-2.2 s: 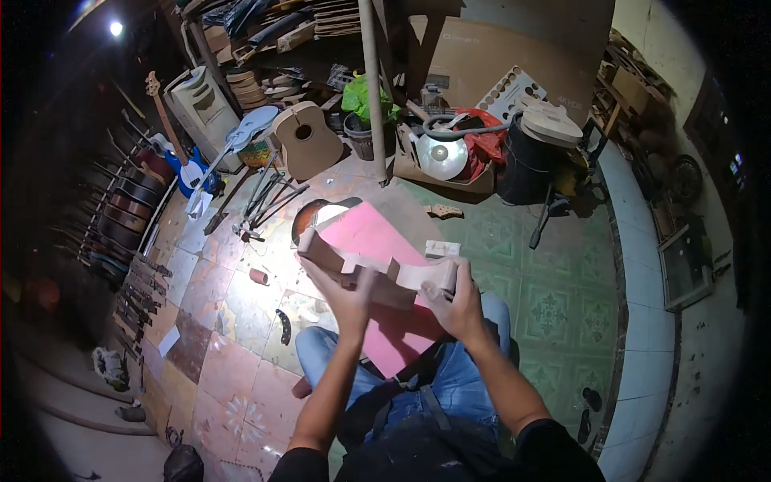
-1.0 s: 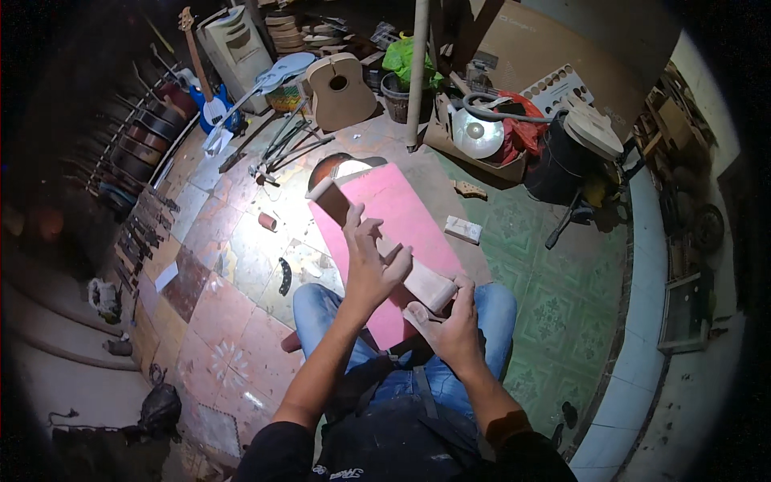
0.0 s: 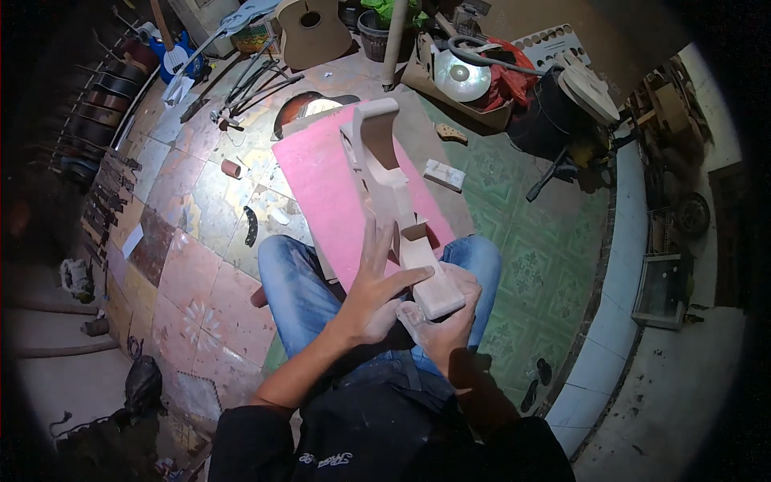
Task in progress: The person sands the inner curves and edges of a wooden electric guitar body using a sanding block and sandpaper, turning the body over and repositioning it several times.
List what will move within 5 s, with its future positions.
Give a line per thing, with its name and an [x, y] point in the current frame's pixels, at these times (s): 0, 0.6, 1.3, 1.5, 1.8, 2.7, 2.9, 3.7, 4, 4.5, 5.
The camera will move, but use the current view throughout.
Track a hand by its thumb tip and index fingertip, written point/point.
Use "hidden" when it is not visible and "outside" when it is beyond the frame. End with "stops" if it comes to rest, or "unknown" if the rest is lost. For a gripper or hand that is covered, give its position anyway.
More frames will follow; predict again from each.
unfinished wooden electric guitar body: [390, 207] [385, 208] [386, 211] [375, 200] [350, 189] [413, 241] [421, 240] [419, 238] [409, 236] [411, 234] [417, 234]
sanding block with sandpaper: [411, 316] [406, 320] [414, 324] [416, 325] [405, 320] [391, 327] [376, 316] [367, 306] [357, 303] [363, 296] [364, 290]
left hand: [408, 298]/[427, 273] [392, 318]/[416, 284] [430, 330]/[427, 298] [396, 304]/[392, 278] [328, 274]/[340, 263] [365, 328]/[342, 325] [350, 316]/[331, 317] [349, 300]/[326, 300] [343, 294]/[320, 294] [337, 291]/[317, 290] [334, 285]/[314, 285]
right hand: [395, 309]/[447, 270] [389, 314]/[443, 277] [406, 313]/[435, 280] [421, 312]/[425, 283] [418, 310]/[420, 300] [391, 335]/[381, 317] [383, 337]/[374, 316] [383, 338]/[368, 306] [373, 338]/[361, 313] [377, 326]/[365, 302] [380, 325]/[362, 295]

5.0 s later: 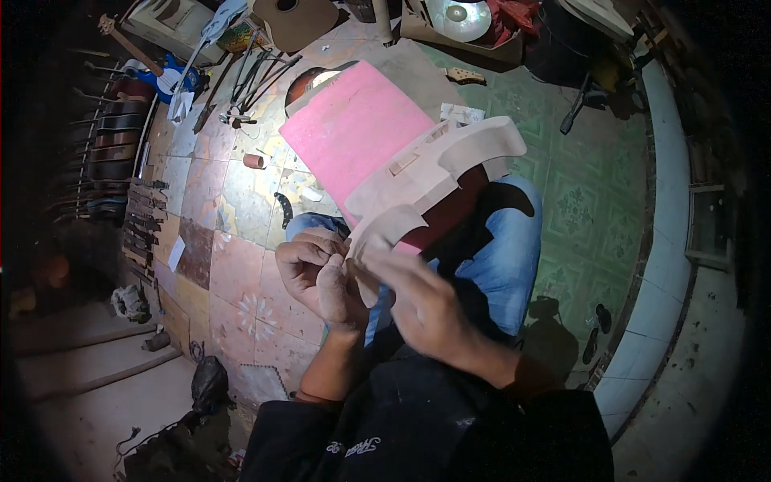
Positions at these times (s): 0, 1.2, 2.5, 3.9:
sanding block with sandpaper: [376, 255] [386, 248] [373, 250] [358, 247]
left hand: [336, 256]/[317, 260] [328, 249]/[302, 233] [314, 246]/[278, 218] [302, 228]/[281, 204]
right hand: [401, 291]/[372, 262] [405, 284]/[382, 252] [397, 288]/[369, 255] [388, 270]/[355, 234]

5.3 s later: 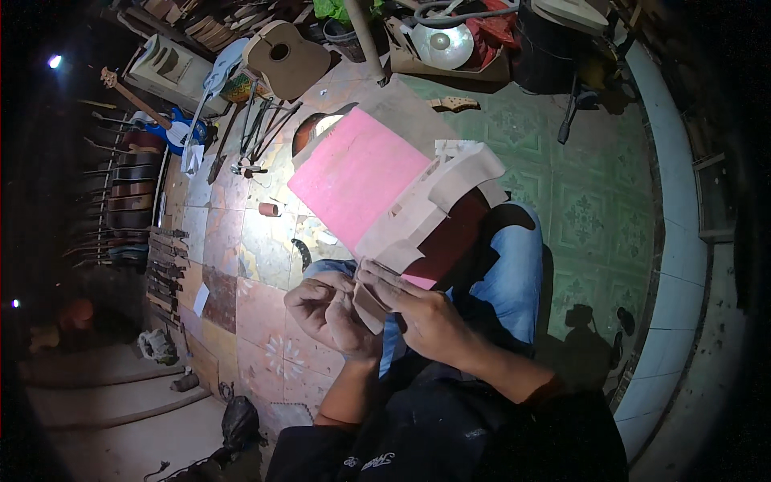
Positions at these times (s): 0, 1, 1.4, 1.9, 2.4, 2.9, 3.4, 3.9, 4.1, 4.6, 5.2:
sanding block with sandpaper: [371, 281] [370, 297] [362, 295] [368, 282] [371, 277] [375, 272] [376, 264] [367, 285] [364, 292] [356, 290] [363, 276]
left hand: [331, 292]/[315, 285] [330, 292]/[315, 281] [329, 293]/[312, 281] [332, 294]/[312, 279] [332, 292]/[313, 278] [332, 289]/[314, 273] [331, 283]/[309, 267] [320, 278]/[300, 261] [322, 279]/[302, 263] [312, 294]/[304, 270] [309, 288]/[299, 266]
right hand: [397, 315]/[363, 282] [396, 319]/[357, 290] [395, 321]/[360, 293] [396, 314]/[368, 286] [397, 313]/[370, 281] [403, 302]/[371, 268] [405, 291]/[375, 256] [390, 306]/[359, 271] [390, 319]/[358, 287] [381, 319]/[351, 292] [383, 310]/[345, 280]

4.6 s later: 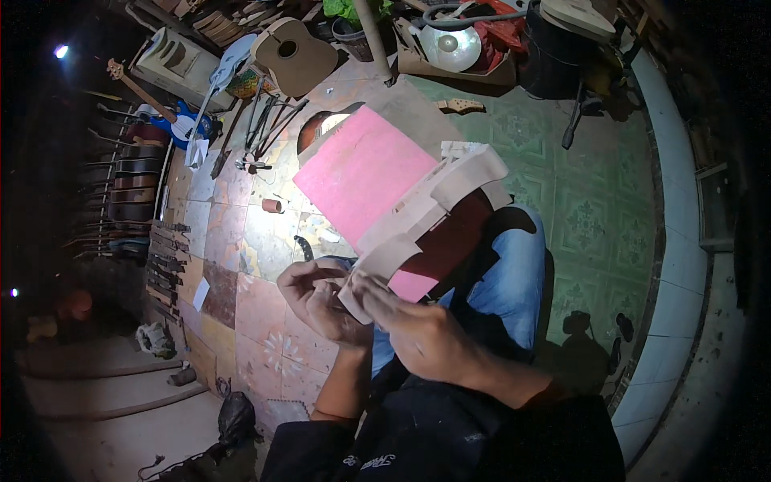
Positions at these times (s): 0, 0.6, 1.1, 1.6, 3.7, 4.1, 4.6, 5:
unfinished wooden electric guitar body: [422, 217] [426, 217] [430, 219] [432, 218] [356, 198] [348, 215] [339, 221] [343, 219]
sanding block with sandpaper: [365, 287] [373, 272] [375, 270] [374, 270] [316, 203] [302, 226] [288, 239] [287, 239]
left hand: [320, 289]/[313, 265] [318, 283]/[308, 261] [320, 284]/[308, 262] [316, 281]/[304, 262] [262, 241]/[233, 237] [241, 263]/[228, 260] [253, 262]/[229, 272] [288, 255]/[264, 265]
right hand: [388, 316]/[361, 288] [391, 307]/[355, 276] [398, 302]/[361, 269] [398, 298]/[366, 261] [344, 233]/[310, 196] [331, 252]/[297, 221] [320, 265]/[286, 236] [318, 265]/[285, 236]

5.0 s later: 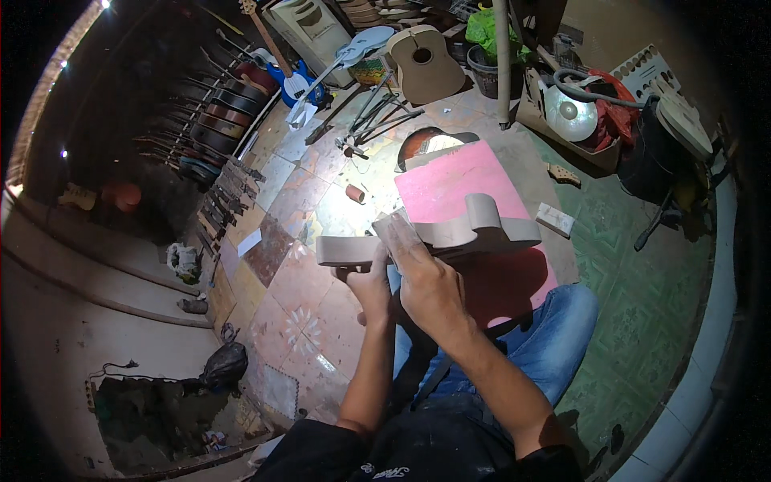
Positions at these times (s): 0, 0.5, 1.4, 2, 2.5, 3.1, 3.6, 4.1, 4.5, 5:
unfinished wooden electric guitar body: [440, 236] [444, 238] [509, 260] [529, 262] [523, 263] stops
sanding block with sandpaper: [394, 233] [409, 232] [461, 303] [469, 319] [468, 319] [472, 317] [465, 322] [459, 322] [480, 300] [475, 300]
left hand: [378, 246]/[348, 245] [339, 249]/[318, 238] [432, 309]/[427, 296] [442, 311]/[427, 289] [422, 308]/[420, 289] [421, 306]/[421, 284] [410, 305]/[413, 279] [409, 301]/[412, 277] [418, 294]/[419, 270] [411, 294]/[413, 272]
right hand: [410, 268]/[394, 229] [427, 269]/[406, 232] [473, 326]/[463, 293] [477, 346]/[467, 317] [479, 346]/[465, 321] [486, 344]/[475, 316] [484, 346]/[471, 319] [477, 347]/[463, 324] [482, 340]/[468, 316] [481, 335]/[468, 311]

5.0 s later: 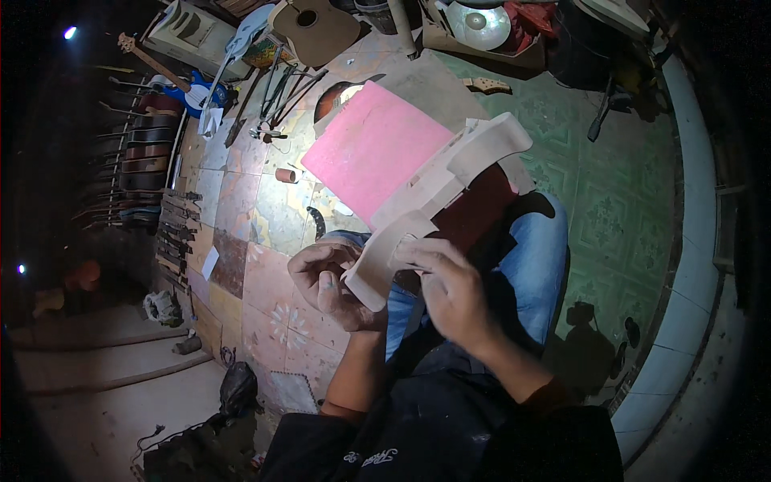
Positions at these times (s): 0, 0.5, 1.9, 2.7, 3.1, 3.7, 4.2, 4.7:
unfinished wooden electric guitar body: [440, 190] [439, 194] [436, 200] [424, 190] [427, 186] [433, 185] [445, 177] [422, 178]
sanding block with sandpaper: [404, 253] [400, 260] [386, 290] [435, 301] [422, 292] [432, 278] [433, 238] [399, 227]
left hand: [320, 275]/[320, 248] [314, 282]/[317, 255] [312, 286]/[317, 265] [278, 273]/[288, 240] [293, 269]/[301, 238] [383, 286]/[357, 247] [408, 252]/[398, 253] [347, 251]/[361, 257]
right hand: [425, 288]/[398, 268] [422, 288]/[399, 264] [417, 299]/[389, 279] [447, 314]/[427, 252] [422, 304]/[378, 245] [451, 295]/[424, 241] [450, 278]/[432, 239] [427, 263]/[403, 225]

